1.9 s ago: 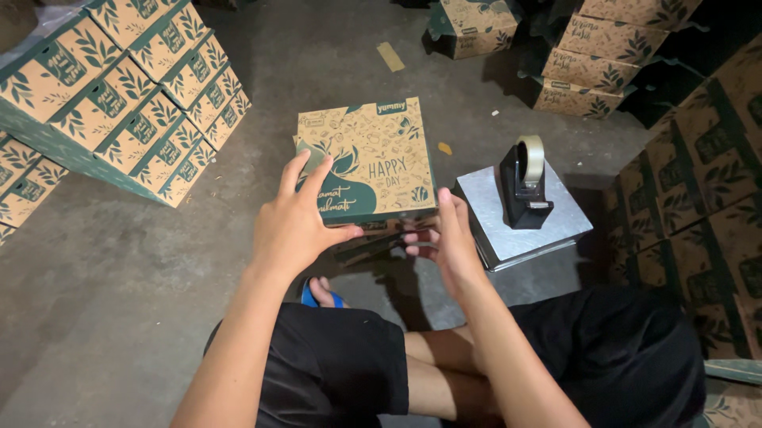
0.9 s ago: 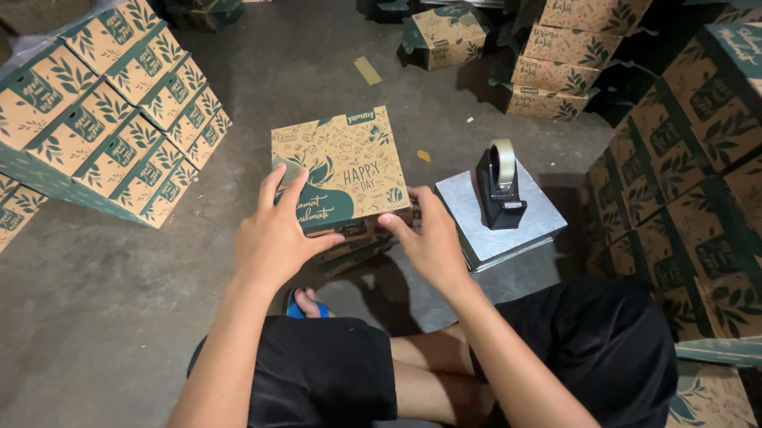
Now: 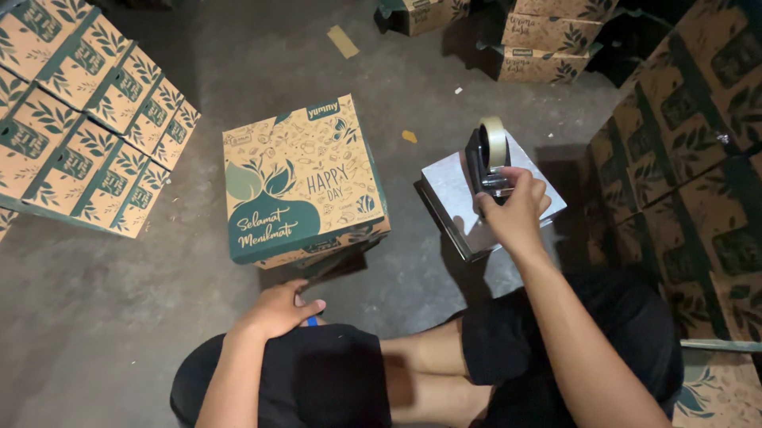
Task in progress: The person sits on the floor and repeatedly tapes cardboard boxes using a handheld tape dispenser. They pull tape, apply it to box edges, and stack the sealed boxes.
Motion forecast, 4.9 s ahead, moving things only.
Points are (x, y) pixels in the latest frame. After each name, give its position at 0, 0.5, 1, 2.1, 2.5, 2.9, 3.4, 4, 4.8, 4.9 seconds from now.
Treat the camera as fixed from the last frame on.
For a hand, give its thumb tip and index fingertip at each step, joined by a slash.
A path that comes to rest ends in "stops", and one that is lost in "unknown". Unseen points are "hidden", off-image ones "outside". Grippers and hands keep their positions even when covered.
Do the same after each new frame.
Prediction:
left hand: (323, 307)/(304, 282) (322, 305)/(305, 282) (323, 304)/(305, 281) (322, 304)/(305, 283) (322, 304)/(305, 283) (325, 296)/(305, 283) (317, 271)/(311, 287) (318, 273)/(312, 293) (325, 284)/(307, 288) (326, 284)/(307, 286)
right hand: (480, 200)/(506, 173) (465, 219)/(476, 196) (468, 220)/(477, 199) (470, 222)/(479, 202) stops

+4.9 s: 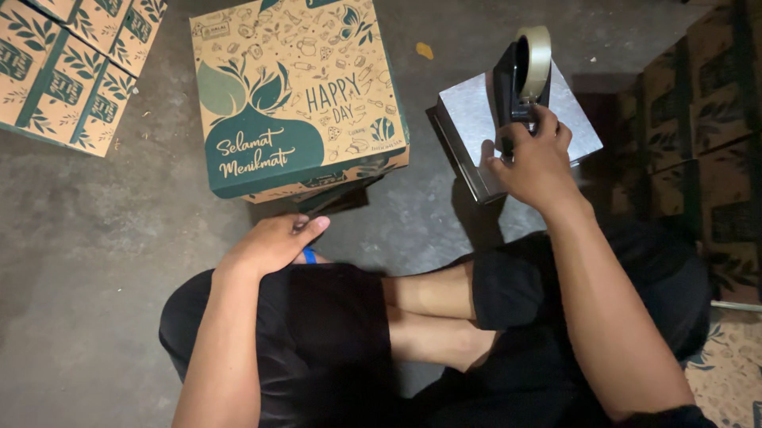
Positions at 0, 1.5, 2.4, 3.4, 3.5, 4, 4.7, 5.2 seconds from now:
strip of clear tape: hidden hidden hidden hidden hidden hidden (553, 125) (558, 140)
left hand: (324, 218)/(302, 219) (328, 226)/(300, 218) (326, 232)/(299, 216) (326, 223)/(305, 227) (328, 226)/(307, 236) (523, 178)/(514, 134) (532, 145)/(535, 120) (536, 125)/(533, 100)
right hand: (491, 162)/(503, 137) (496, 165)/(505, 138) (500, 168)/(507, 139) (551, 107)/(570, 97) (556, 107)/(572, 96) (563, 107)/(568, 95) (564, 135)/(566, 140) (560, 158)/(565, 164)

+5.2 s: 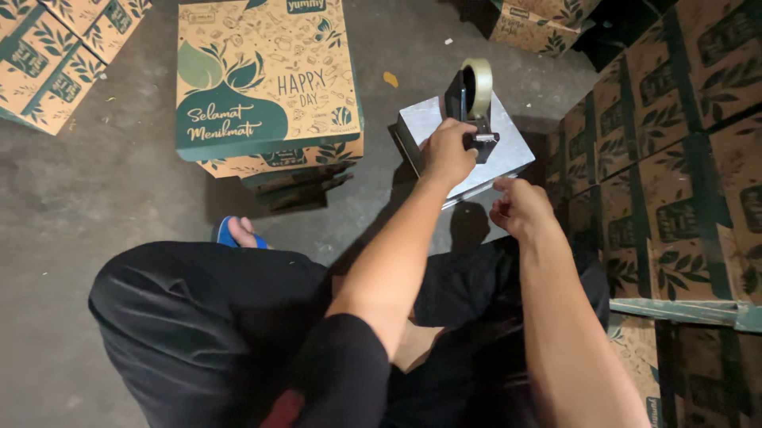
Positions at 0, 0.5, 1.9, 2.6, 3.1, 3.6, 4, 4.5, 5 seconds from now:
kraft and green printed cardboard box: (267, 78) (267, 78) (267, 78) (267, 78) (267, 78) (267, 78) (279, 91) (286, 89) (305, 89)
strip of clear tape: (493, 166) (485, 180) (321, 196) (317, 168) (324, 170) (325, 168) (332, 189) (335, 186) (349, 188)
left hand: (474, 150)/(472, 129) (484, 160)/(471, 167) (323, 161)/(297, 136) (316, 127)/(304, 121) (323, 124)/(307, 102) (324, 183)/(287, 154) (315, 168)/(282, 174) (286, 141)/(266, 175) (304, 142)/(307, 156)
right hand: (494, 182)/(498, 188) (484, 190)/(478, 192) (335, 219)/(332, 217) (325, 202)/(325, 189) (329, 204)/(329, 193) (330, 211)/(326, 199) (338, 224)/(334, 207) (333, 214)/(334, 208) (348, 219)/(348, 203)

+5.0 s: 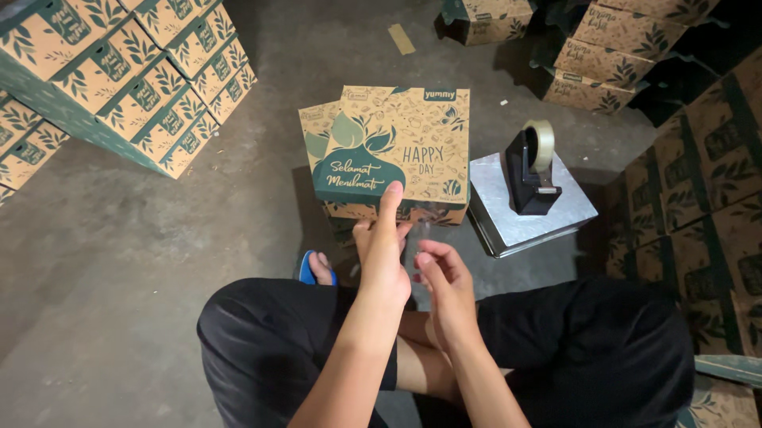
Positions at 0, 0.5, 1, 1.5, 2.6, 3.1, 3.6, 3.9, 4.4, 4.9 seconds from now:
kraft and green printed cardboard box: (395, 146) (399, 146) (408, 163) (402, 175) outside outside outside outside outside outside
left hand: (394, 189)/(387, 202) (398, 187)/(392, 207) (408, 208)/(394, 218) (408, 219)/(388, 215) (654, 295)/(625, 238) outside/(740, 353) outside/(675, 398) outside/(653, 353) (616, 393)/(613, 346) (511, 242)/(498, 215)
right hand: (422, 259)/(422, 245) (420, 255)/(417, 253) (426, 242)/(424, 239) (442, 235)/(439, 229) outside outside outside outside (723, 427)/outside (546, 186)/(547, 189)

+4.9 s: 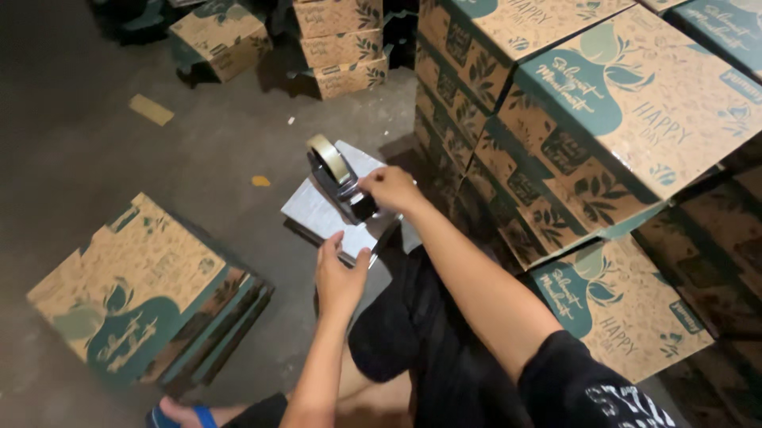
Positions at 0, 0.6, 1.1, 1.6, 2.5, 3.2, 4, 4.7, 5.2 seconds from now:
strip of clear tape: hidden hidden (367, 218) (379, 237) (223, 309) (231, 299) stops
left hand: (364, 252)/(339, 234) (359, 216)/(346, 200) (359, 208)/(341, 196) (362, 220)/(339, 212) (190, 290)/(183, 292) (205, 277)/(194, 284) (221, 321)/(173, 287) (209, 327)/(159, 292) (186, 331)/(163, 304)
right hand: (361, 183)/(366, 183) (351, 184)/(357, 198) (380, 232)/(391, 230) (382, 247)/(392, 245) (250, 330)/(256, 333) (253, 317)/(255, 320) (262, 321)/(258, 322) (252, 305)/(248, 304) (253, 307)/(248, 304)

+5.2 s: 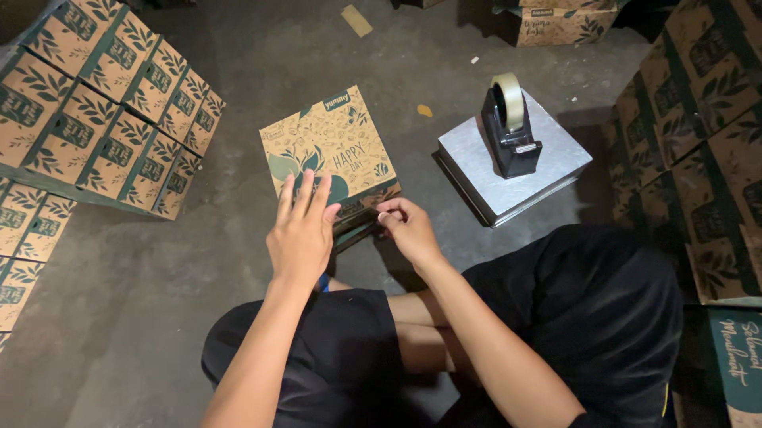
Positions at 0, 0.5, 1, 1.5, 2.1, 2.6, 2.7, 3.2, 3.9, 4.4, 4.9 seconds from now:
kraft and green printed cardboard box: (327, 155) (327, 157) (342, 167) (348, 182) (353, 192) stops
strip of clear tape: (373, 202) (377, 200) (391, 209) hidden hidden hidden hidden hidden hidden hidden hidden
left hand: (336, 206)/(328, 176) (318, 212)/(275, 195) (330, 230)/(311, 211) (322, 227)/(287, 209) (322, 233)/(288, 214) (324, 232)/(297, 213) (323, 231)/(297, 212) (321, 233)/(296, 214) (325, 232)/(300, 215) stops
right hand: (382, 215)/(379, 211) (387, 216)/(405, 186) (392, 228)/(412, 198) (400, 233)/(420, 212) (420, 226)/(428, 212) (391, 236)/(421, 187) (394, 238)/(421, 189) (391, 240)/(420, 190) (390, 240)/(419, 197) stops

